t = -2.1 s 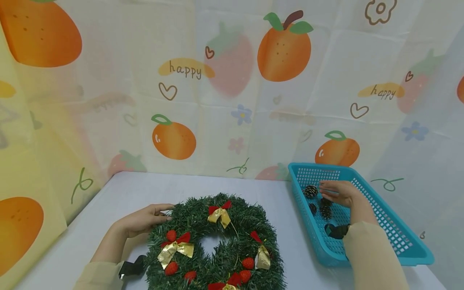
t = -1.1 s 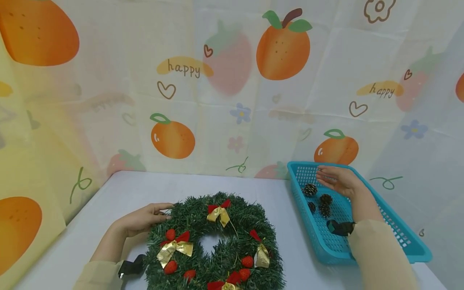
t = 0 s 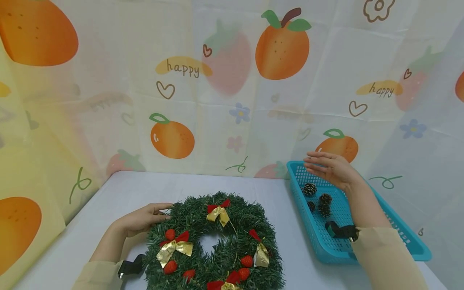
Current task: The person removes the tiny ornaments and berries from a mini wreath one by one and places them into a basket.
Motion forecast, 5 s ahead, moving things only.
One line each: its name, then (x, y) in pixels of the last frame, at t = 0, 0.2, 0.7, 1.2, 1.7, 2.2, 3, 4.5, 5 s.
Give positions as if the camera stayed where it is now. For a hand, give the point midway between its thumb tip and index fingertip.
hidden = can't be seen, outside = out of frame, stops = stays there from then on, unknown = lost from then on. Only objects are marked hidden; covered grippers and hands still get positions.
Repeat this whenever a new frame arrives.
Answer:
right hand: (306, 155) (301, 156) (285, 161) (272, 171) (257, 193) (248, 214) (246, 238) (239, 258) (240, 256)

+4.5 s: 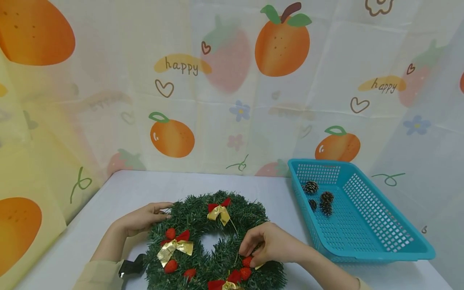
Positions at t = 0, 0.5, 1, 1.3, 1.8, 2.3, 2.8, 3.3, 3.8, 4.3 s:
small red berry ornament: (247, 261) (248, 261) (250, 254) (251, 250) (251, 245) (254, 237) (257, 226) (265, 219) (279, 209) (292, 205)
right hand: (240, 257) (241, 256) (244, 247) (246, 242) (247, 236) (249, 228) (254, 218) (262, 211) (276, 203) (290, 199)

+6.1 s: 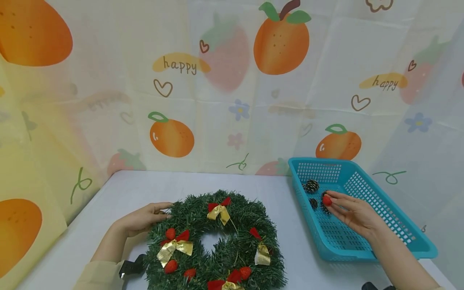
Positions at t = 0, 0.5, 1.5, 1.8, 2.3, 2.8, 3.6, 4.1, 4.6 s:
small red berry ornament: (326, 200) (328, 221) stops
right hand: (326, 194) (325, 194) (326, 190) (326, 189) (323, 190) (312, 192) (285, 200) (262, 218) (248, 232)

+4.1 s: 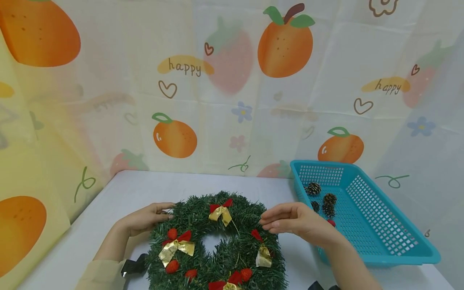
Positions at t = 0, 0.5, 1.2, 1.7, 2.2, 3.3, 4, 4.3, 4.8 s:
small red berry ornament: (246, 274) (246, 274) (246, 274) (246, 274) (246, 274) (246, 270) (249, 263) (251, 257) (261, 240)
right hand: (264, 219) (249, 233) (243, 253) (240, 262) (239, 268) (240, 267) (244, 258) (246, 253) (257, 236)

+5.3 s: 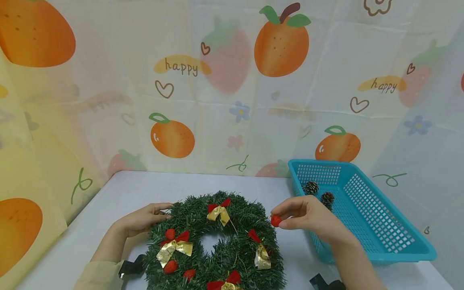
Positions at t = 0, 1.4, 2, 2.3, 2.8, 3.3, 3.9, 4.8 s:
small red berry ornament: (276, 220) (324, 193) (339, 190) (342, 191) (344, 192) (318, 221) stops
right hand: (272, 217) (320, 191) (334, 190) (338, 189) (340, 189) (341, 187) (338, 185) (325, 184)

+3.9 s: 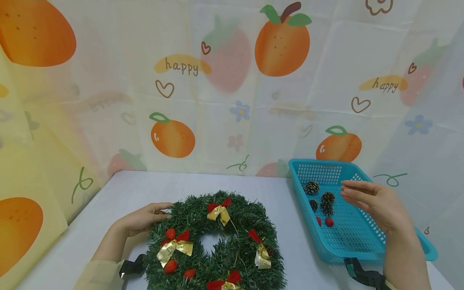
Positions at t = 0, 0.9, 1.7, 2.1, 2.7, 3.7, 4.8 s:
right hand: (339, 185) (325, 185) (304, 188) (292, 192) (276, 193) (232, 218) (198, 258)

